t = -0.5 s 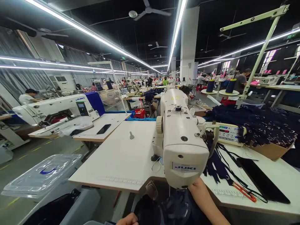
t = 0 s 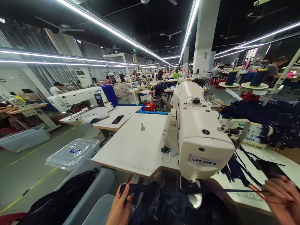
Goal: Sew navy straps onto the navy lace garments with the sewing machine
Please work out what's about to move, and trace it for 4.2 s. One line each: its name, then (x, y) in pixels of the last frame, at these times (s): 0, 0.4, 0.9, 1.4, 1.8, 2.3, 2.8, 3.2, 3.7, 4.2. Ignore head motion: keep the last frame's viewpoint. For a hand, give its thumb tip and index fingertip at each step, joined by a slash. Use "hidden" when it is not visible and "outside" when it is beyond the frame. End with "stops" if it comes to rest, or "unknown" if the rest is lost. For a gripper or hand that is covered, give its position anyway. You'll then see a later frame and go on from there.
navy lace garment: (169, 207) outside outside outside outside outside outside outside outside outside
navy strap: (225, 191) (214, 199) (196, 212) (199, 218) (199, 215) (201, 216) (202, 215) (212, 224) outside (204, 212)
left hand: (133, 185)/(129, 183) (157, 193)/(156, 195) (192, 212)/(195, 209) (192, 216)/(198, 215) (192, 220)/(201, 219) outside (200, 224)/(188, 217) outside outside (201, 221)/(192, 217)

